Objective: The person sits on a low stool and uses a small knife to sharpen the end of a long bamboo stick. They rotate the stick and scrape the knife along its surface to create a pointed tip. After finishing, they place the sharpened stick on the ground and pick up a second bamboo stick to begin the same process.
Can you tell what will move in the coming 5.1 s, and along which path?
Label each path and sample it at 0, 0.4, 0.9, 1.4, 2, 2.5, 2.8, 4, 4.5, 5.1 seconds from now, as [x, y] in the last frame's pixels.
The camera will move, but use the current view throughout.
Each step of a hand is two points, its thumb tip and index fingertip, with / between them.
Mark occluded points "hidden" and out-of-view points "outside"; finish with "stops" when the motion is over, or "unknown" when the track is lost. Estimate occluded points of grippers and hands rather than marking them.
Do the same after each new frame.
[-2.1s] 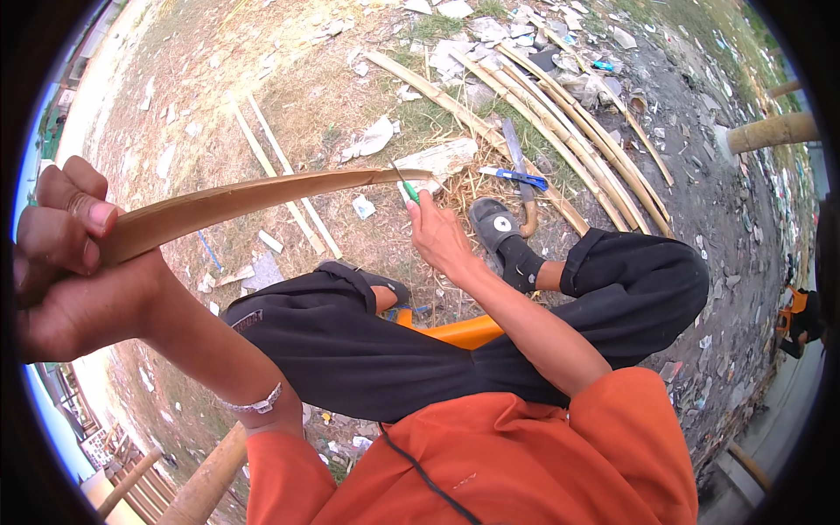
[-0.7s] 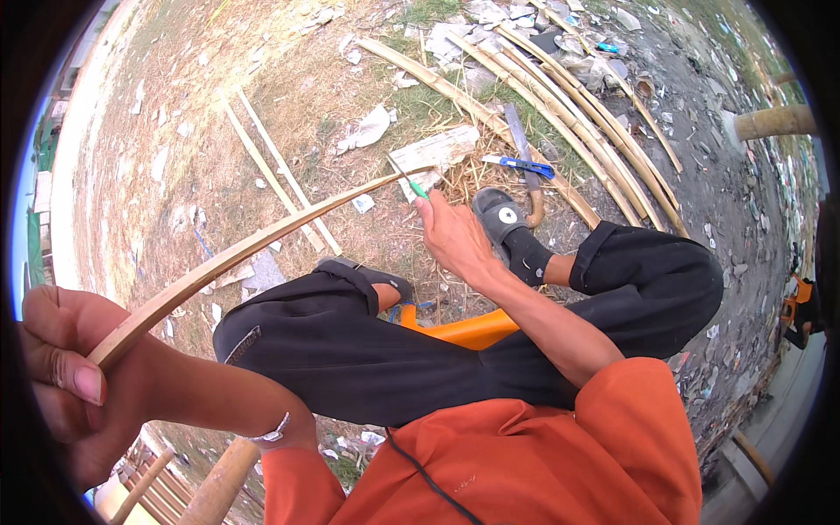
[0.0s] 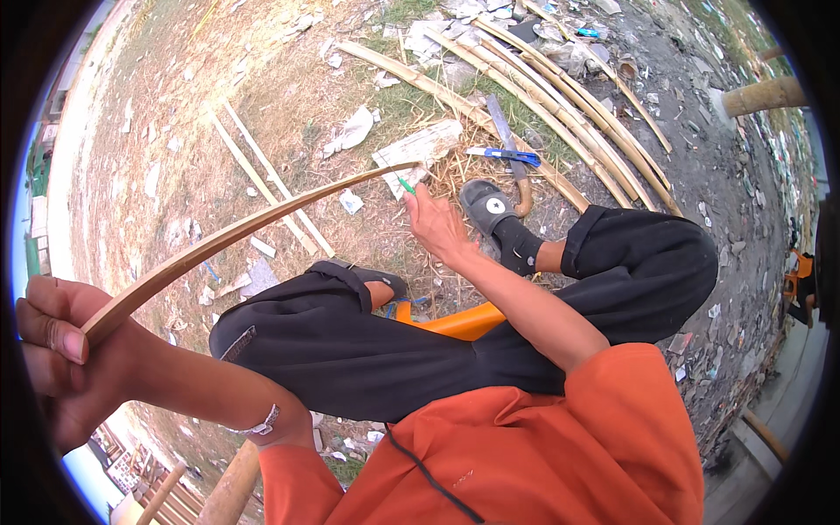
long flat bamboo strip: [262, 218] [259, 212] [253, 230] [255, 214] [259, 195] [136, 240] [125, 224] [279, 221] [260, 228] [254, 248]
green utility knife: [408, 188] [406, 181] [416, 178] [476, 187] [509, 176] stops
blue utility knife: [507, 155] [507, 155] [507, 155] [507, 155] [497, 140] [487, 146] [508, 127] [402, 191] [389, 196] [404, 191]
right hand: [408, 197]/[421, 203] [408, 194]/[419, 197] [418, 187]/[430, 190] [486, 183]/[494, 177] [508, 154]/[511, 146] [506, 156]/[508, 146] [517, 142]/[524, 129] [401, 209]/[414, 209] [397, 210]/[406, 208] [410, 202]/[420, 201]

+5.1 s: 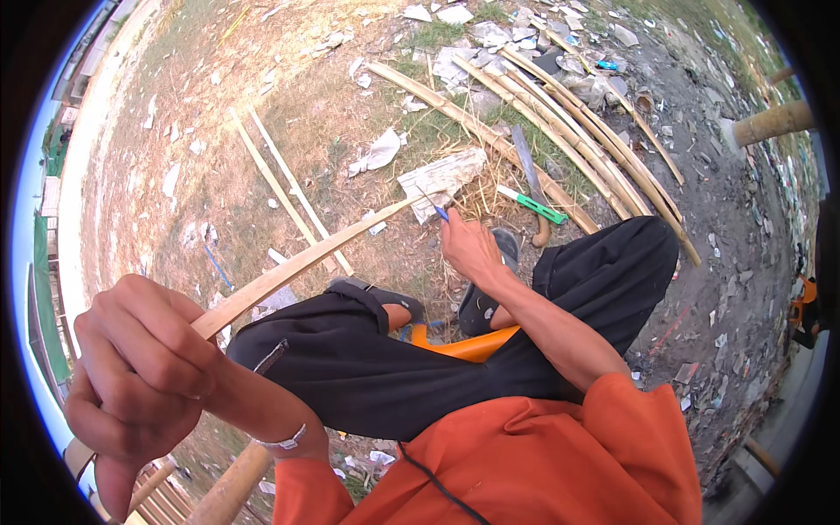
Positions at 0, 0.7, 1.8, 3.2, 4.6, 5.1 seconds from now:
long flat bamboo strip: [315, 253] [324, 243] [352, 238] [340, 233] [312, 238] [317, 241]
blue utility knife: [442, 214] [451, 211] [460, 207] [434, 211] [449, 206] [457, 201]
right hand: [442, 225]/[451, 225] [447, 223]/[456, 223] [464, 213]/[469, 212] [434, 222]/[442, 221] [447, 215]/[454, 216] [457, 209]/[464, 209]

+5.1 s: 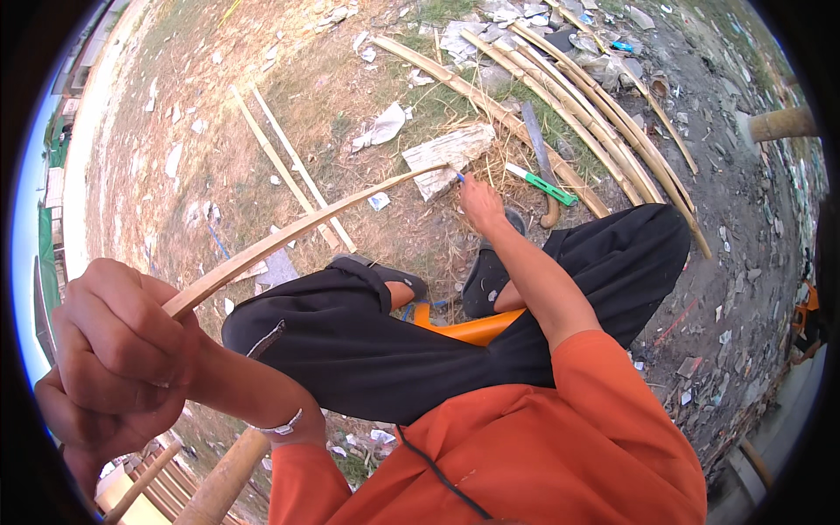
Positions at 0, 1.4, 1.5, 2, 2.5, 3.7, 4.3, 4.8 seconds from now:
long flat bamboo strip: [297, 228] [311, 226] [315, 224] [313, 205] [319, 217] [323, 208] [324, 229] [332, 230]
blue utility knife: [462, 179] [440, 198] [430, 194] [427, 185] [445, 183] [452, 172] [429, 195] [435, 190]
right hand: [462, 186]/[469, 187] [440, 205]/[449, 205] [435, 203]/[443, 202] [433, 196]/[442, 193] [446, 192]/[453, 194] [459, 184]/[462, 182] [431, 199]/[434, 210] [435, 192]/[439, 211]

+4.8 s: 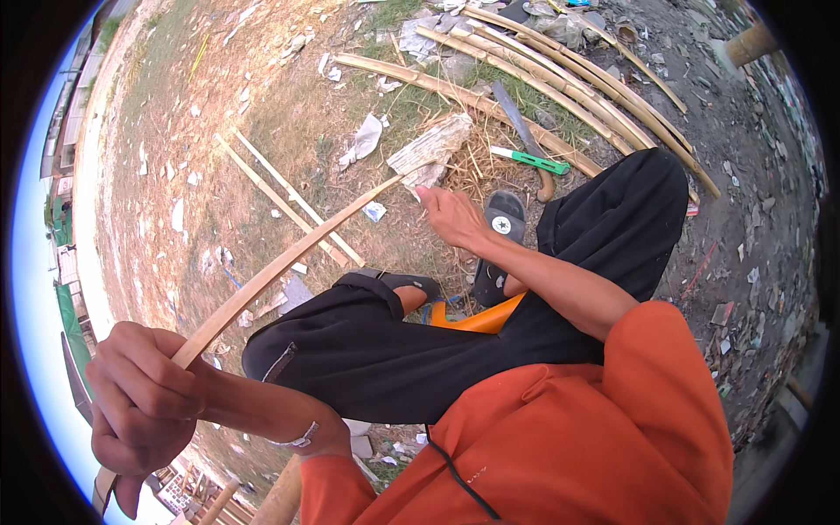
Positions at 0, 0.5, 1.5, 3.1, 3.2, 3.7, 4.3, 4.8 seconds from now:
long flat bamboo strip: [295, 252] [276, 252] [106, 425] [290, 240] [291, 243] [290, 251] [288, 251] [278, 247]
blue utility knife: [417, 190] [429, 183] [430, 182] [446, 174] [442, 170] [407, 165] [397, 206] [400, 199]
left hand: [143, 517]/[156, 455] [127, 508]/[147, 448] [116, 478]/[148, 418] [118, 474]/[135, 436] [121, 480]/[136, 441] [132, 489]/[152, 446] [130, 490]/[149, 441] [112, 472]/[136, 429]
right hand: [416, 192]/[428, 210] [426, 184]/[436, 203] [431, 185]/[446, 202] [445, 173]/[457, 190] [445, 173]/[456, 188] [413, 167]/[430, 190] [406, 201]/[420, 222] [405, 197]/[422, 220]

